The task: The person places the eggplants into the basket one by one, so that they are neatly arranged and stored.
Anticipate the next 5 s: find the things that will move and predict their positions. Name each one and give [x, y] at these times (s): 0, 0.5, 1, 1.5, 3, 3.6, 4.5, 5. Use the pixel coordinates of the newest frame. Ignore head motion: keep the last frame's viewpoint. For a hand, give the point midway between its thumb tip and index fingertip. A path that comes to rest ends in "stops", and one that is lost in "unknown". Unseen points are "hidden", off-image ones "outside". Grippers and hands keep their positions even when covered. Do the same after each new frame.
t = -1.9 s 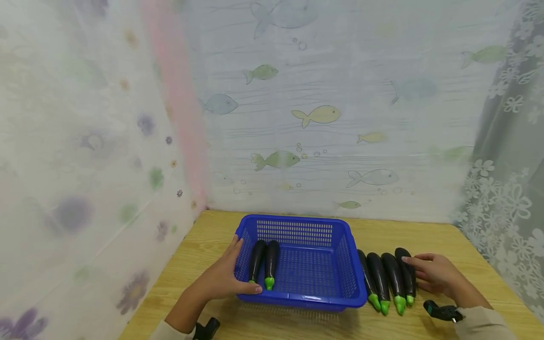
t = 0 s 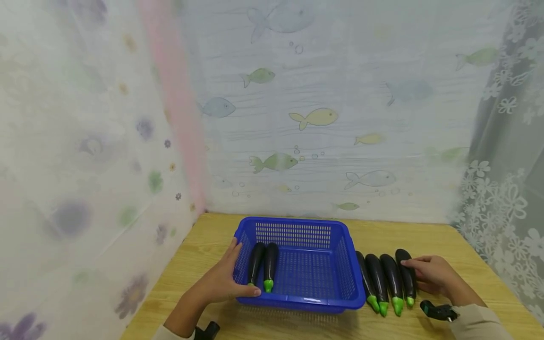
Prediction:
dark purple eggplant with small green stem: [408, 276] [408, 272] [404, 264] [395, 255] [355, 236] [338, 236] [317, 241] [309, 248]
right hand: [404, 260] [406, 258] [404, 249] [395, 239] [354, 221] [338, 222] [315, 230] [304, 238]

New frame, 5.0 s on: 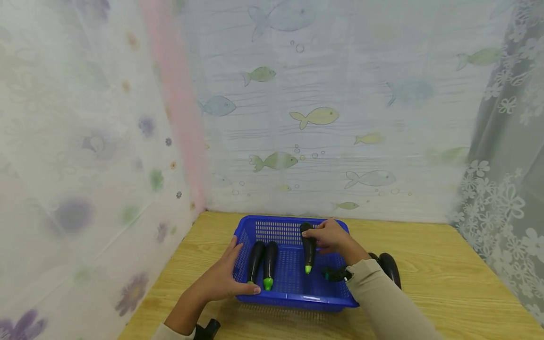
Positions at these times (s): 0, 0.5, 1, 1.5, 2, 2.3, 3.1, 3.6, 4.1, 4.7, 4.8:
dark purple eggplant with small green stem: [309, 246] [302, 249] [301, 254] [297, 257] [293, 260] [290, 261] [285, 263] stops
right hand: [304, 236] [300, 240] [297, 242] [294, 244] [291, 247] [288, 248] [285, 249] [285, 249] [284, 250] [286, 244] [286, 242]

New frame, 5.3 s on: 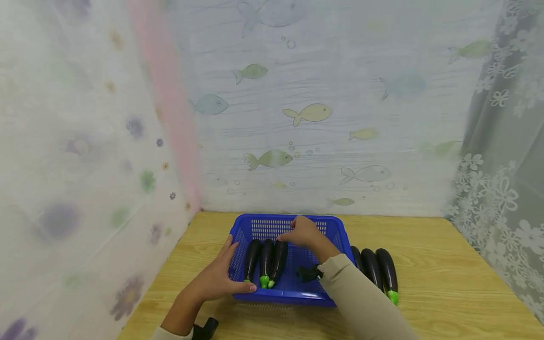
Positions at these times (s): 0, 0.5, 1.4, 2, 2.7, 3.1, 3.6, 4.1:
right hand: [283, 231] [294, 229] [325, 228] [356, 235] [379, 243] [387, 248] [388, 255] [383, 256]

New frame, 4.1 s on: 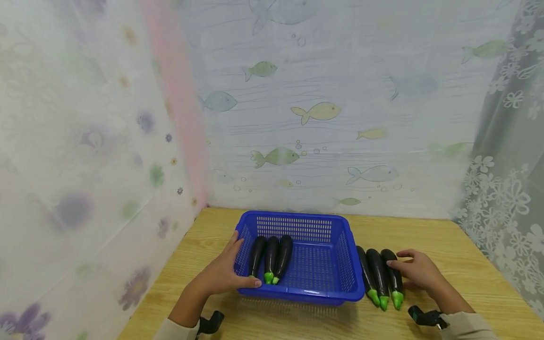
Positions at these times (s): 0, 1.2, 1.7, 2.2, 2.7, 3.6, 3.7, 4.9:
dark purple eggplant with green stem: [393, 277] [389, 260] [378, 247] [366, 239] [353, 237] [323, 238] [321, 239] [308, 253]
right hand: [389, 257] [387, 240] [376, 228] [363, 219] [350, 218] [322, 221] [320, 221] [308, 240]

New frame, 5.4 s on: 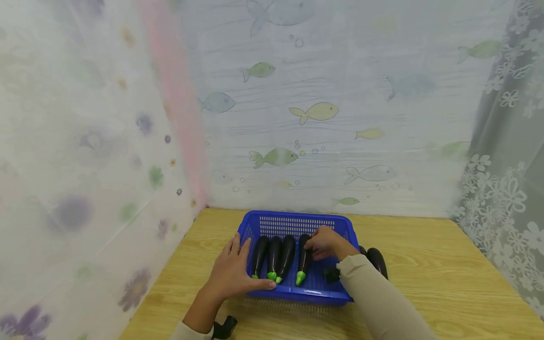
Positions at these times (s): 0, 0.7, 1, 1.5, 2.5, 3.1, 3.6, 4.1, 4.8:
right hand: [305, 244] [305, 246] [305, 245] [304, 245] [306, 239] [311, 232] [317, 230] [332, 230] [353, 232]

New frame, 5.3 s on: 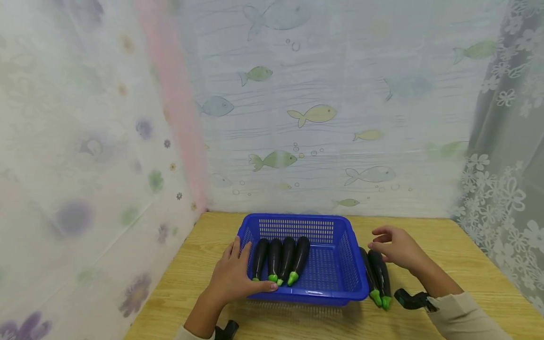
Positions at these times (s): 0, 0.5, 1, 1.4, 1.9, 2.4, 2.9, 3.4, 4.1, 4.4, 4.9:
dark purple eggplant with green stem: [381, 278] [381, 278] [381, 278] [381, 278] [380, 276] [381, 275] [382, 266] [380, 256] [368, 239] [361, 236] [347, 233]
right hand: [367, 238] [376, 245] [381, 252] [379, 253] [375, 254] [376, 250] [377, 241] [375, 234] [364, 215] [358, 211] [345, 210]

